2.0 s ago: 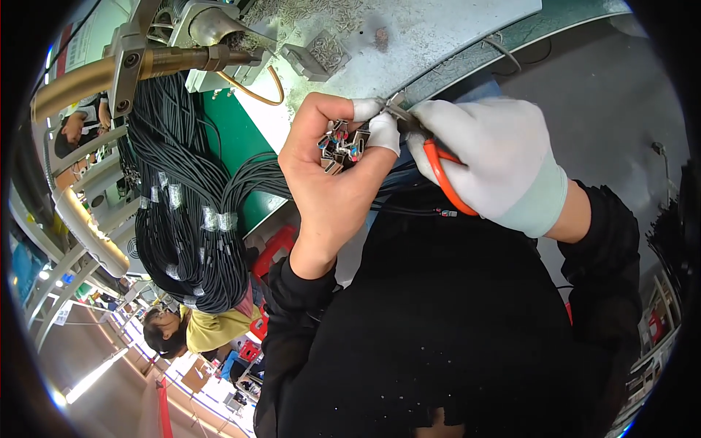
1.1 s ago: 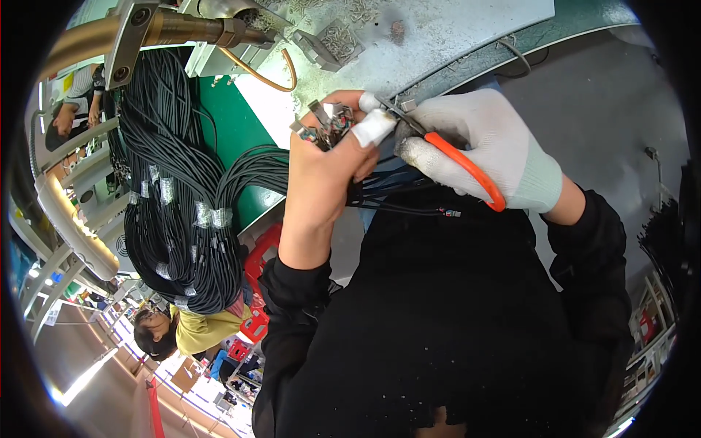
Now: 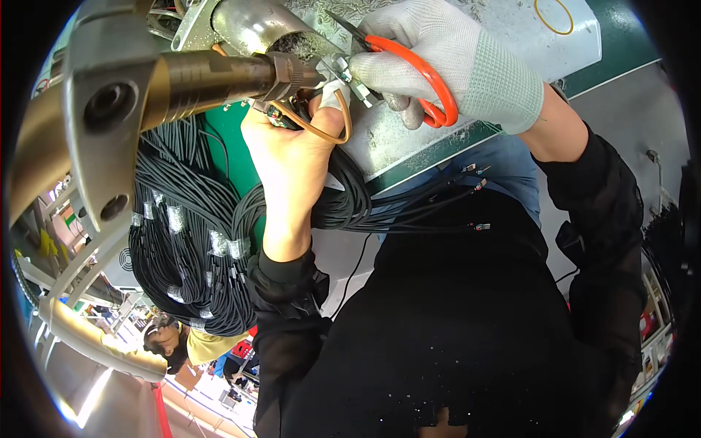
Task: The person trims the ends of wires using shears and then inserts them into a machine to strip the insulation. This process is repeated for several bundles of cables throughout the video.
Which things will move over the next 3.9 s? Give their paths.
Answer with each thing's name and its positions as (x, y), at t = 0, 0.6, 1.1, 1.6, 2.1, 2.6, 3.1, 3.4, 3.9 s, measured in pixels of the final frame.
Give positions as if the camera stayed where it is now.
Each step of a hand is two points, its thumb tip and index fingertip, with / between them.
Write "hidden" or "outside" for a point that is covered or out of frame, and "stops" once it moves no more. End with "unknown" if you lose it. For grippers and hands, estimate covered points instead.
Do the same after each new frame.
orange-handled shears: (400, 55) (400, 54) (539, 111) (476, 173) (479, 201) (505, 206) (471, 200) (473, 214) (474, 227)
bunch of black cables with metal connectors: (301, 123) (298, 121) (286, 181) (365, 224) (382, 223) (422, 282) (354, 213) (340, 193) (351, 195)
left hand: (336, 99)/(322, 90) (332, 103)/(322, 96) (278, 154)/(303, 138) (393, 206)/(387, 166) (416, 208)/(402, 192) (428, 238)/(436, 223) (412, 211)/(409, 200) (413, 188)/(393, 178) (415, 182)/(394, 171)
right hand: (357, 70)/(389, 76) (351, 65)/(388, 96) (488, 99)/(497, 90) (431, 198)/(437, 199) (454, 186)/(462, 170) (463, 224)/(470, 243) (444, 200)/(455, 178) (459, 187)/(468, 171) (446, 224)/(450, 207)

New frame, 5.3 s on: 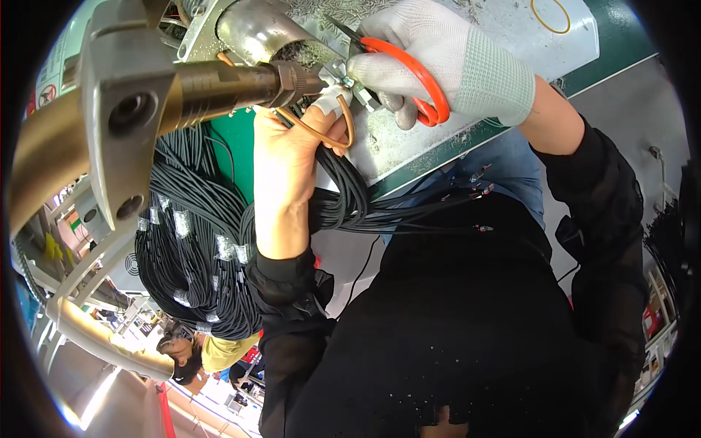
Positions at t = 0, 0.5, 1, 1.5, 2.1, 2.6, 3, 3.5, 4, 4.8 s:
orange-handled shears: (394, 55) (392, 58) (391, 57) (459, 171) (512, 214) (478, 221) (485, 229) (482, 210) (486, 225) (467, 203)
bunch of black cables with metal connectors: (307, 129) (305, 127) (303, 128) (363, 218) (436, 295) (355, 203) (371, 195) (367, 189) (376, 193) (357, 180)
left hand: (332, 93)/(332, 96) (334, 100)/(335, 99) (335, 101)/(339, 102) (388, 211)/(387, 197) (445, 256)/(465, 251) (423, 201)/(411, 189) (428, 186)/(411, 179) (428, 178)/(408, 171) (435, 180)/(411, 169) (412, 169)/(392, 156)
right hand: (350, 70)/(389, 88) (346, 74)/(378, 92) (346, 76)/(379, 94) (433, 148)/(442, 127) (468, 245)/(482, 257) (466, 197)/(475, 174) (470, 228)/(478, 207) (461, 205)/(465, 184) (463, 224)/(472, 205) (433, 204)/(446, 188)

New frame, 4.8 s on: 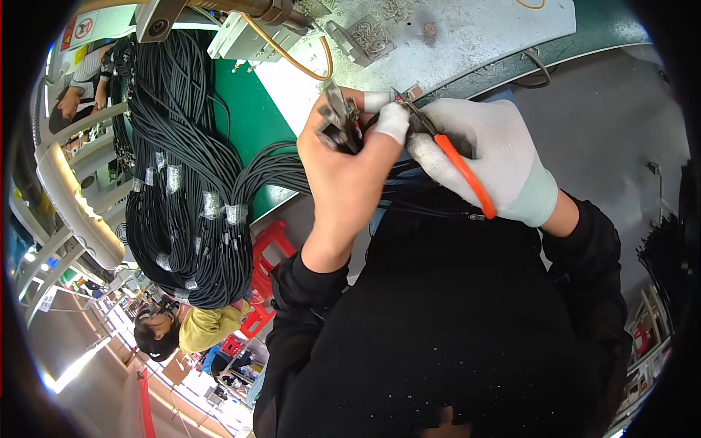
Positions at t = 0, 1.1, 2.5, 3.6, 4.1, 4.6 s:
orange-handled shears: (449, 151) (382, 15) (464, 115) (443, 154) (541, 100) (412, 159)
bunch of black cables with metal connectors: (342, 123) (295, 75) (338, 160) (304, 155) (401, 185) (300, 144)
left hand: (395, 116)/(376, 102) (325, 53)/(329, 57) (390, 171)/(388, 135) (371, 135)/(349, 118) (399, 151)/(393, 127) (356, 137)/(339, 120)
right hand: (414, 147)/(429, 138) (345, 23)/(386, 42) (430, 137)/(429, 127) (425, 123)/(431, 101) (466, 100)/(468, 75) (407, 143)/(404, 127)

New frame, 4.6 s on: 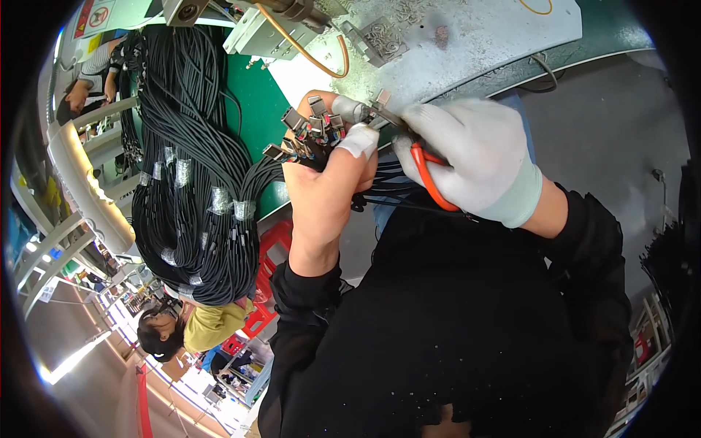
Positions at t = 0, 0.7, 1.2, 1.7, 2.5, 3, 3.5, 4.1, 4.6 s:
orange-handled shears: (422, 155) (467, 46) (392, 12) (394, 21) (431, 145) (478, 196) (501, 149) (462, 198) (480, 133)
bunch of black cables with metal connectors: (312, 137) (292, 98) (308, 73) (316, 87) (333, 141) (358, 167) (339, 155) (319, 166) (347, 163)
left hand: (367, 132)/(351, 115) (307, 73)/(310, 82) (337, 56)/(336, 58) (337, 64)/(336, 55) (385, 150)/(375, 140) (401, 161)/(378, 153) (392, 151)/(373, 143) (385, 152)/(364, 145) (402, 159)/(385, 142)
right hand: (417, 140)/(414, 124) (425, 46)/(442, 70) (345, 19)/(381, 44) (358, 28)/(388, 51) (420, 121)/(416, 108) (450, 204)/(466, 200) (457, 167)/(459, 168) (435, 205)/(442, 193) (441, 157)/(447, 149)

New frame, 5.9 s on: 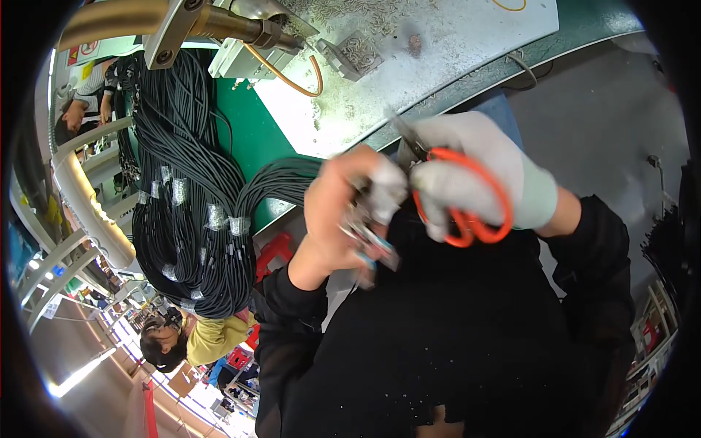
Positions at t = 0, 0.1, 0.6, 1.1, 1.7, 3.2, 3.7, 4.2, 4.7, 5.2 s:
orange-handled shears: (451, 164) (424, 181) (434, 181) (421, 170) (414, 67) (428, 42) (389, 36) (374, 38) stops
bunch of black cables with metal connectors: (367, 224) (330, 171) (317, 166) (325, 156) (282, 105) (310, 168) (314, 133) (301, 112) (304, 121) (291, 97)
left hand: (402, 191)/(400, 170) (383, 175)/(373, 156) (377, 148)/(361, 141) (376, 141)/(358, 135) (304, 82)/(307, 85) (286, 122)/(287, 110) (320, 82)/(321, 88) (324, 71)/(322, 77) (322, 75)/(326, 76) (307, 77)/(320, 78)
right hand: (417, 178)/(421, 183) (406, 167)/(405, 145) (429, 171)/(425, 150) (405, 161)/(413, 146) (381, 66)/(395, 74) (389, 48)/(427, 83) (355, 50)/(378, 61) (338, 49)/(366, 64) (340, 68)/(352, 58) (373, 54)/(391, 56)

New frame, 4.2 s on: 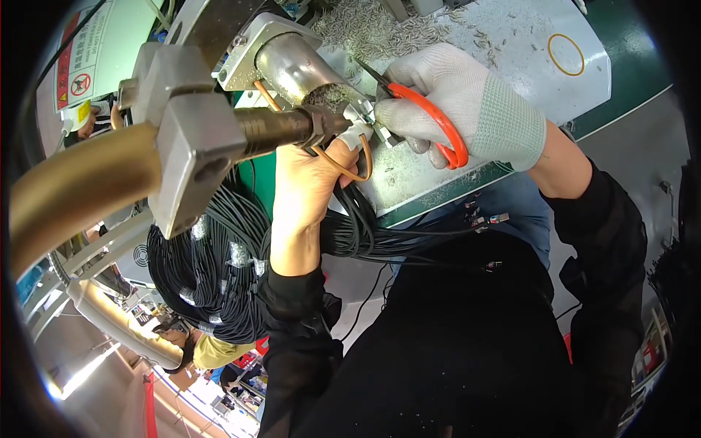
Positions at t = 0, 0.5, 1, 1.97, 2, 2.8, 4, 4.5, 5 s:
orange-handled shears: (418, 104) (420, 102) (423, 107) (521, 230) (521, 228) (480, 243) (449, 268) (474, 198) (419, 99)
bunch of black cables with metal connectors: (334, 181) (339, 192) (324, 165) (402, 284) (403, 288) (366, 269) (357, 265) (310, 198) (321, 156)
left hand: (358, 131)/(355, 135) (357, 135)/(359, 135) (340, 139)/(354, 139) (436, 264)/(440, 239) (435, 262)/(441, 239) (421, 253)/(409, 238) (406, 236)/(384, 234) (358, 188)/(354, 183) (354, 127)/(355, 138)
right hand: (379, 116)/(406, 131) (381, 142)/(392, 124) (419, 130)/(435, 127) (479, 251)/(485, 246) (480, 249)/(484, 250) (447, 261)/(452, 242) (439, 246)/(445, 232) (433, 203)/(436, 197) (375, 111)/(398, 127)

